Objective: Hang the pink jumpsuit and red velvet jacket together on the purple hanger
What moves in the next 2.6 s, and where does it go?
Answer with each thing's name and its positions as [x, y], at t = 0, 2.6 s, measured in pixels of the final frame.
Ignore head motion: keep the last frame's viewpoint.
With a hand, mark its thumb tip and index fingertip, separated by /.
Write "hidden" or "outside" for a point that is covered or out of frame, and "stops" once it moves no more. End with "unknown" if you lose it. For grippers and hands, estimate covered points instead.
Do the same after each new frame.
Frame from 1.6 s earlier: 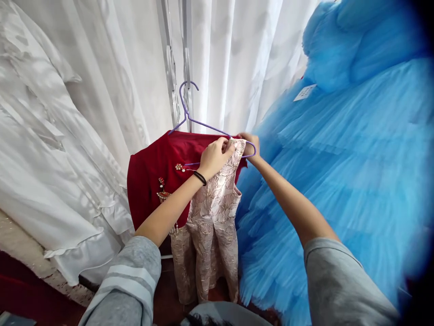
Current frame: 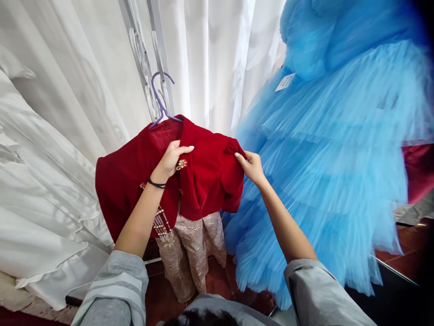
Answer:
left hand: [196, 148]/[194, 150] [146, 186]/[140, 180]
right hand: [234, 153]/[239, 163] [190, 250]/[188, 241]

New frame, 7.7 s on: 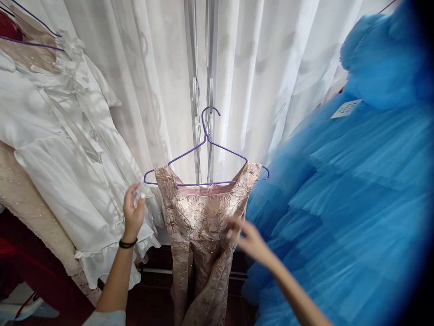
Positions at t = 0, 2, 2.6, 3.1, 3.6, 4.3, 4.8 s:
pink brocade jumpsuit: [205, 235] [205, 235] [205, 235] [196, 273] [199, 258] [211, 246] [223, 229]

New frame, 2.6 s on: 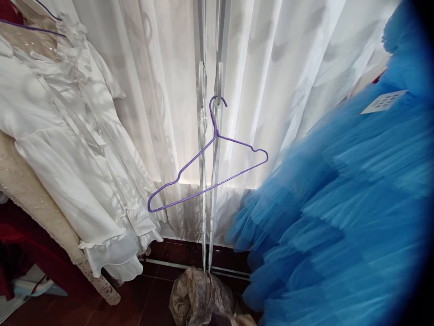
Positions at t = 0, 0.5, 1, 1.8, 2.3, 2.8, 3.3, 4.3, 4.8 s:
pink brocade jumpsuit: [203, 301] [195, 278] [198, 265] [212, 250] [226, 233] [215, 238] [210, 238] stops

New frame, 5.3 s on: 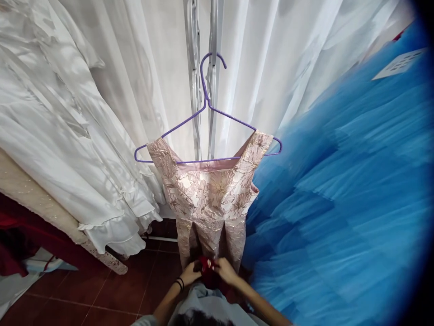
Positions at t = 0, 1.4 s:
red velvet jacket: [207, 269] [210, 208]
left hand: [214, 272]/[212, 269] [163, 177]/[165, 183]

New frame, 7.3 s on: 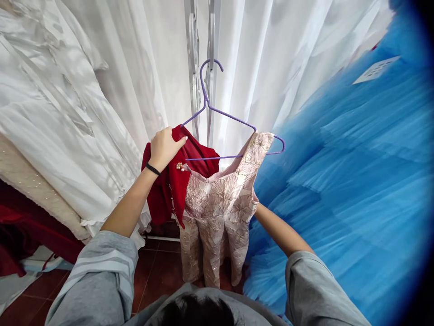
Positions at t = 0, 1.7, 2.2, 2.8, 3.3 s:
red velvet jacket: [176, 174] hidden [209, 173] stops

